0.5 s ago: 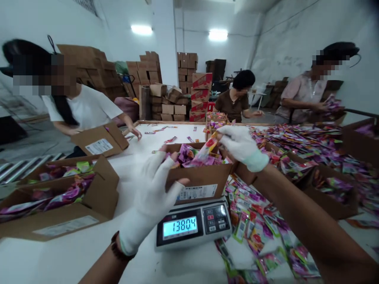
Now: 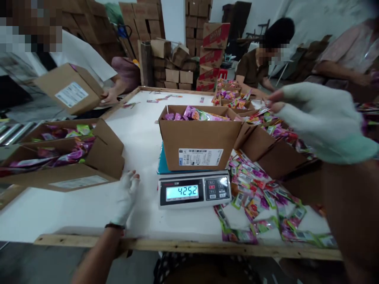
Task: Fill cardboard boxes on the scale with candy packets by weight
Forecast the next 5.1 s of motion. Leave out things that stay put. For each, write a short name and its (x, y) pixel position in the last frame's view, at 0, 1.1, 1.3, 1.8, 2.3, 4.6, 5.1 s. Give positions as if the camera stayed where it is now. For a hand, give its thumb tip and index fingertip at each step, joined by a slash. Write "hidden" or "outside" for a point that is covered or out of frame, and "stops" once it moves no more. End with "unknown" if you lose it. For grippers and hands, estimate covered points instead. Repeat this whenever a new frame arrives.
open cardboard candy box with white label: (308, 180) (308, 180) (308, 180) (308, 180) (308, 180) (194, 138) (181, 140)
pink candy packet: hidden (203, 116) (203, 116) (215, 83) hidden hidden hidden
left hand: (138, 176)/(137, 173) (149, 181)/(146, 177) stops
right hand: (270, 104)/(268, 99) (297, 110)/(296, 107) (222, 102)/(217, 103) (224, 99)/(219, 94) unknown

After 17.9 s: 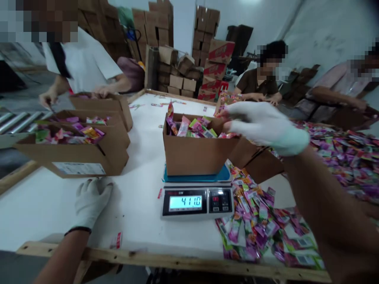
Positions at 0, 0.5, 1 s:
right hand: (223, 125)/(220, 117) (216, 100)/(216, 99) (283, 148)/(284, 137)

